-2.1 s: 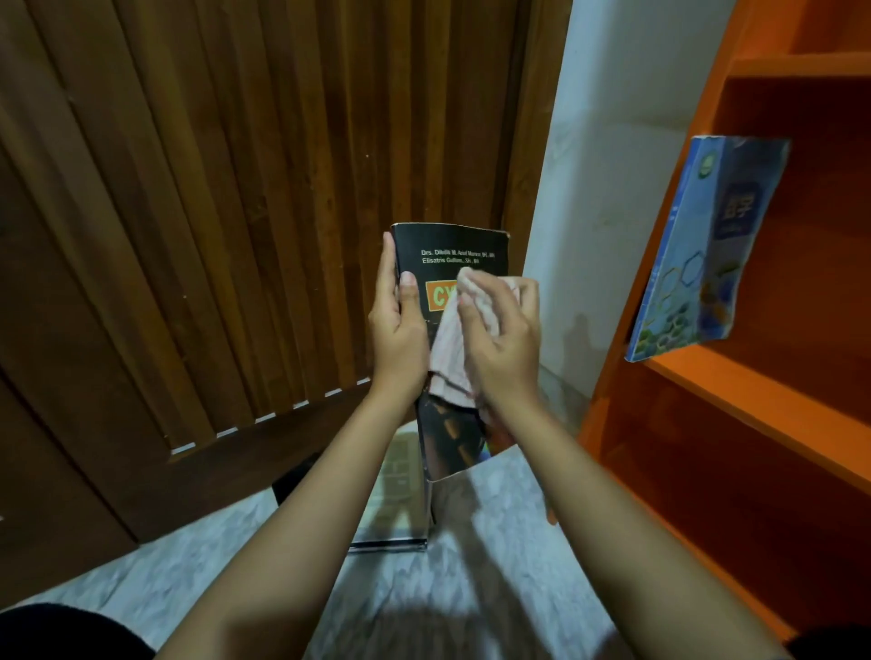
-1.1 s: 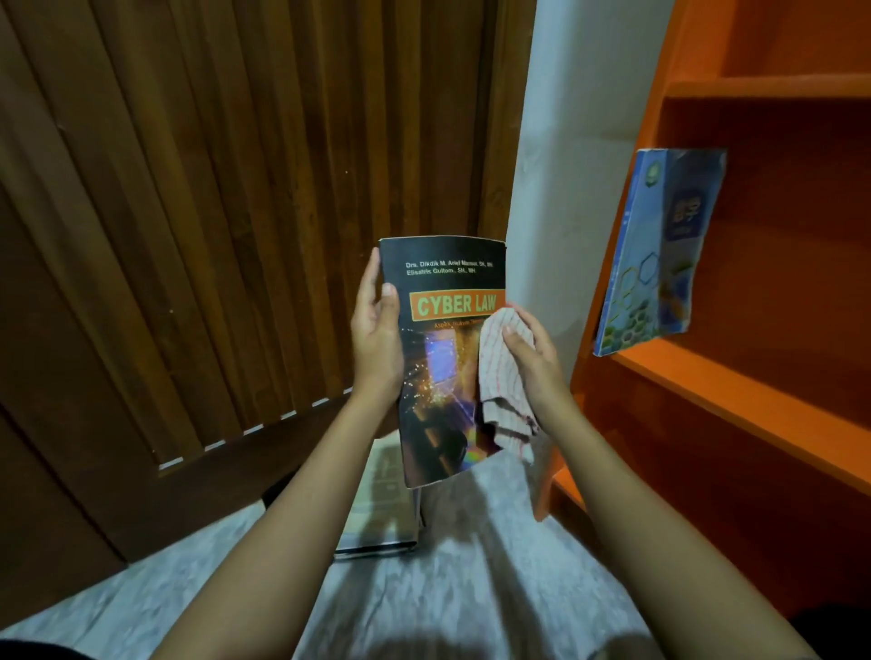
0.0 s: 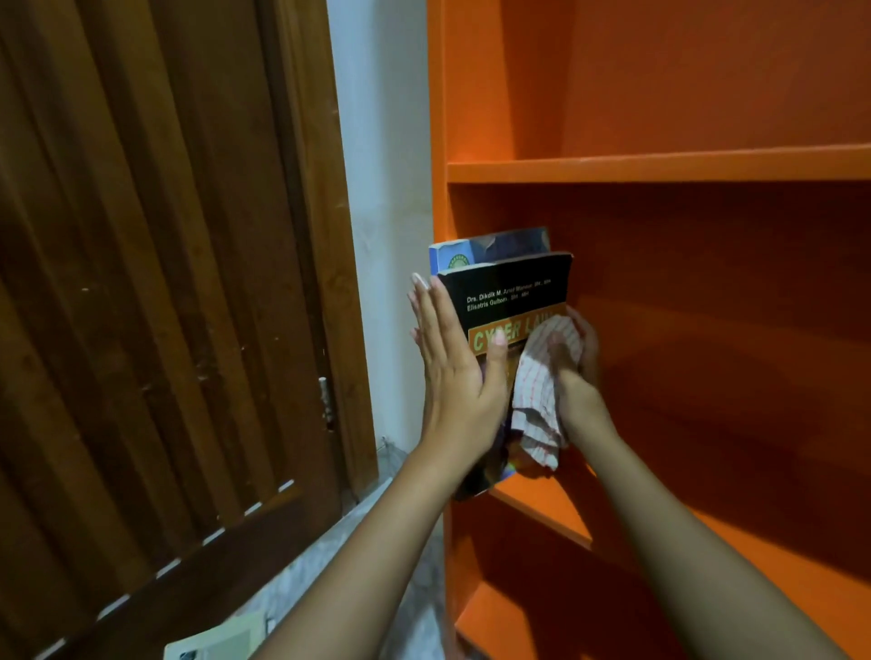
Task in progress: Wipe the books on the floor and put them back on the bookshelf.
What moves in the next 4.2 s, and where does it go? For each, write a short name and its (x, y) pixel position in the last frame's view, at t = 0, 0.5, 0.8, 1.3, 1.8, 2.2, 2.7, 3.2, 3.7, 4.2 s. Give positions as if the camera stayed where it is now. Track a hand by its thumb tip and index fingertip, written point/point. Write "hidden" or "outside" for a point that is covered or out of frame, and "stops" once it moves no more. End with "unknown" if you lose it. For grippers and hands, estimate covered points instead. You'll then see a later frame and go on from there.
white checked cloth: (539, 388) (532, 399) (536, 410) (568, 403) (337, 490) outside outside outside outside outside
black Cyber Law book: (509, 370) (501, 365) (501, 365) (497, 376) (479, 390) stops
pale green Kompilasi Hukum Telematika book: (218, 642) (218, 642) (218, 642) (218, 642) (218, 642) (218, 642) outside outside outside outside
left hand: (501, 329)/(430, 277) (480, 342)/(442, 288) (478, 343)/(440, 290) (449, 331)/(426, 283) (224, 464)/(224, 426) outside/(161, 659) outside outside outside outside
right hand: (550, 334)/(562, 313) (545, 353)/(552, 335) (548, 359)/(557, 344) (578, 350)/(590, 336) (304, 421)/(319, 408) (247, 647)/(258, 635) outside outside outside outside

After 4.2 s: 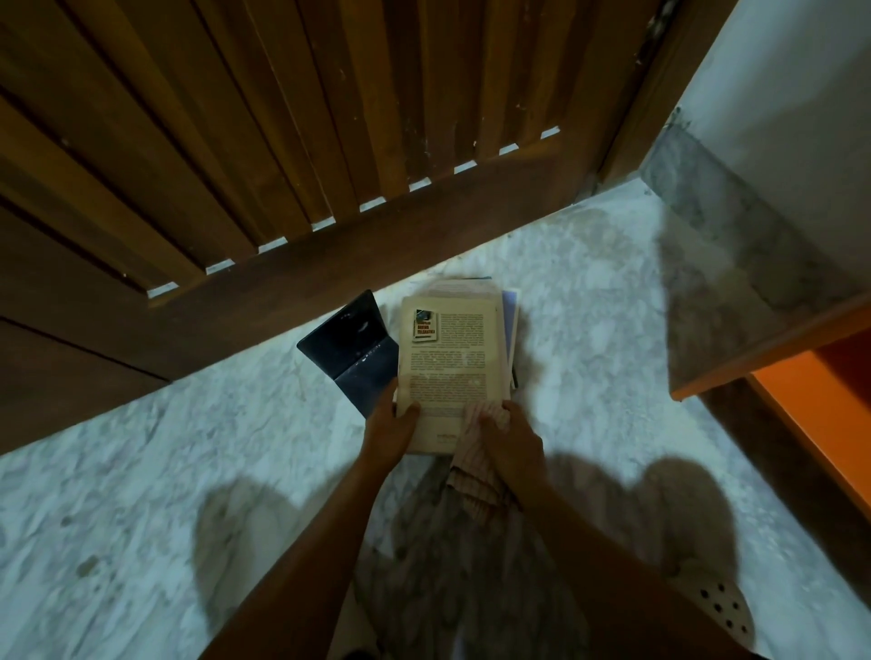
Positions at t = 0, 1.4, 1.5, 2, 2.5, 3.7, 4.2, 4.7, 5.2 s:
white checked cloth: (475, 460) outside outside hidden outside outside outside outside hidden
pale green Kompilasi Hukum Telematika book: (450, 374) hidden hidden hidden hidden outside hidden hidden hidden
right hand: (485, 412)/(497, 401) outside unknown

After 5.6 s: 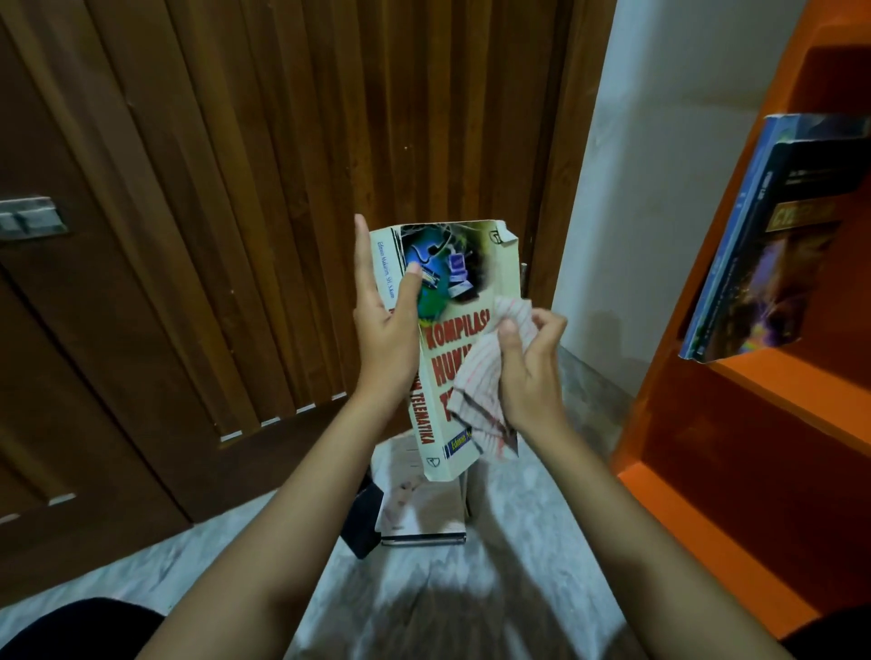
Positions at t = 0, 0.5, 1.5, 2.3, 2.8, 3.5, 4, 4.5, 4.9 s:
white checked cloth: (486, 381) (514, 291) (588, 371) outside (830, 291) (827, 311) (847, 307) outside outside
pale green Kompilasi Hukum Telematika book: (452, 343) (466, 347) (502, 340) (776, 281) (766, 290) (763, 283) (766, 285) (785, 276) (757, 310)
left hand: (410, 267)/(357, 219) (412, 272)/(364, 226) (457, 265)/(415, 220) (807, 150)/(767, 88) (820, 186)/(789, 133) (813, 197)/(785, 144) (812, 199)/(785, 146) (814, 194)/(785, 135) (771, 176)/(747, 144)
right hand: (497, 321)/(516, 321) (526, 247)/(526, 253) (598, 332)/(602, 323) outside (860, 229)/(843, 252) (852, 261)/(849, 256) outside outside outside

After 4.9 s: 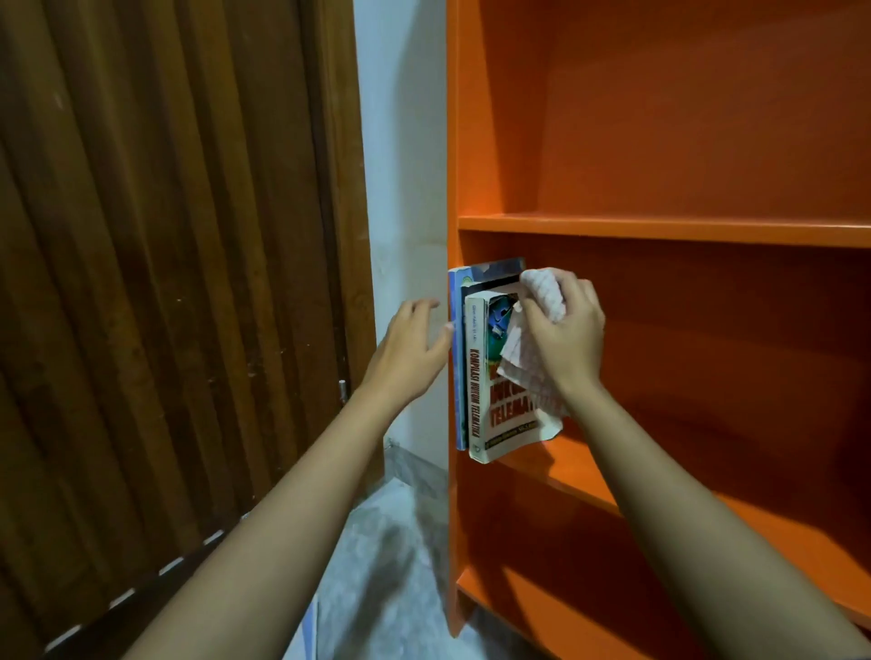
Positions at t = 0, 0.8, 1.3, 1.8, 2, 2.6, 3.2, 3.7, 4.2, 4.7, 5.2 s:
white checked cloth: (528, 340) (324, 648) outside outside outside outside (296, 526) (329, 446) (289, 516) (237, 608) (342, 505)
white Allah book: outside outside outside outside outside outside (265, 542) (283, 496) (253, 486) (217, 479) (242, 486)
left hand: (453, 316)/(439, 292) (248, 652)/(241, 642) outside outside outside outside/(209, 639) (222, 535)/(218, 506) (244, 492)/(234, 463) (209, 488)/(194, 460) (159, 506)/(140, 483) (167, 506)/(156, 476)
right hand: (528, 295)/(535, 277) (301, 627)/(311, 619) (286, 657)/(306, 636) outside/(289, 647) outside/(276, 656) outside/(297, 653) (299, 483)/(303, 467) (339, 402)/(345, 392) (293, 469)/(295, 451) (240, 578)/(218, 562) (332, 474)/(336, 453)

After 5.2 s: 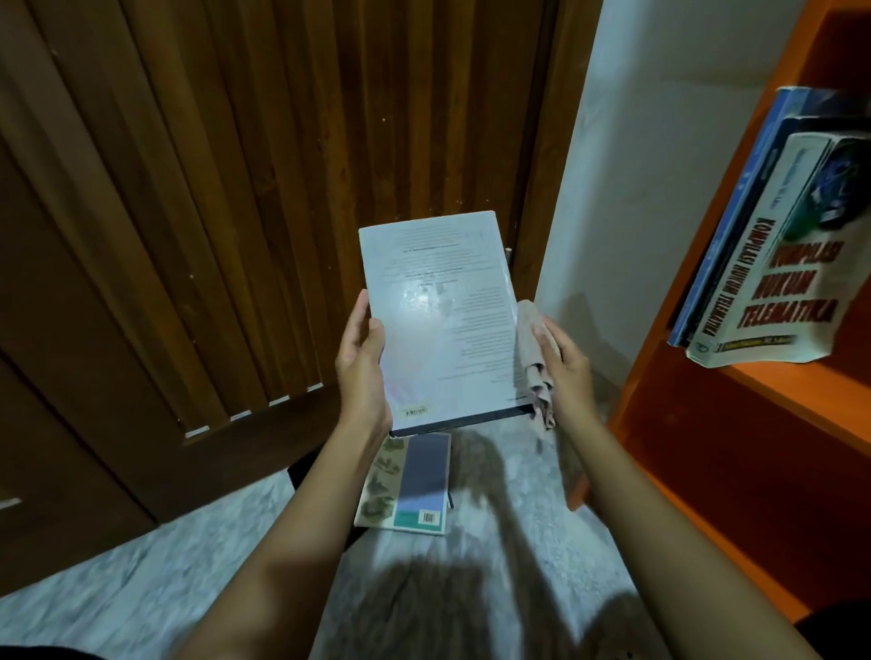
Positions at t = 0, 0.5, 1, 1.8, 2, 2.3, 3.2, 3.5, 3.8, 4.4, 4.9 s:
white checked cloth: (533, 365) (536, 394) (508, 388) (497, 393) (498, 328) (529, 263) (525, 422) (597, 366) (772, 328) outside outside
white Allah book: (442, 320) (476, 314) (465, 318) (456, 344) (487, 356) (497, 359) (436, 342) (505, 349) (699, 330) outside (844, 251)
left hand: (381, 320)/(371, 291) (444, 311)/(413, 275) (502, 285)/(426, 216) (400, 275)/(374, 239) (431, 278)/(410, 237) (427, 284)/(408, 244) (355, 296)/(332, 266) (423, 281)/(402, 246) (617, 221)/(601, 167) outside/(847, 128) (836, 199)/(802, 143)
right hand: (531, 331)/(532, 312) (505, 376)/(534, 336) (481, 397)/(511, 337) (514, 342)/(523, 320) (520, 277)/(523, 260) (540, 235)/(538, 219) (529, 414)/(524, 384) (616, 329)/(601, 322) (849, 257)/(802, 257) outside outside

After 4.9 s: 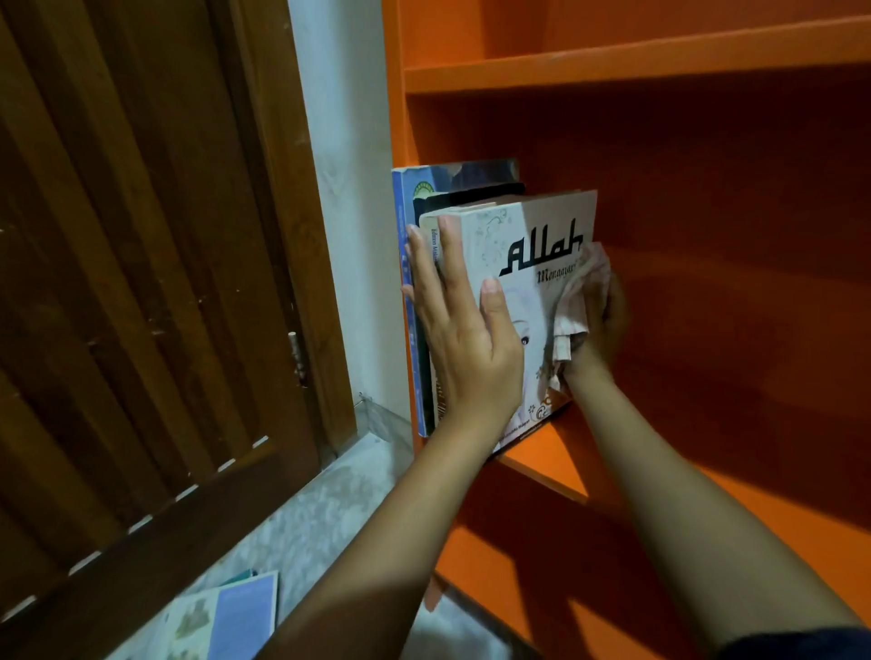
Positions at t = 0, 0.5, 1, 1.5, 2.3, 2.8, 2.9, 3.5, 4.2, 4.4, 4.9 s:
white checked cloth: (574, 310) (573, 319) (603, 326) (621, 308) (253, 588) outside outside outside (259, 586) (245, 564) (1, 449)
white Allah book: (524, 316) (523, 317) (531, 320) (519, 330) hidden hidden hidden hidden hidden (502, 331) (502, 331)
cream and purple illustrated book: (218, 623) (218, 623) (218, 623) (218, 623) (218, 623) outside outside outside (170, 546) (113, 538) (46, 612)
left hand: (484, 275)/(436, 223) (487, 273)/(440, 225) (491, 270)/(442, 219) (442, 260)/(394, 195) (164, 619)/(160, 590) outside outside outside (62, 580)/(55, 528) outside outside
right hand: (583, 265)/(579, 265) (584, 275)/(569, 276) (636, 294)/(628, 277) (671, 236)/(649, 246) (254, 545)/(253, 538) (267, 634)/(273, 636) (267, 637)/(273, 640) (252, 634)/(258, 631) (247, 540)/(251, 520) (237, 490)/(235, 478) outside

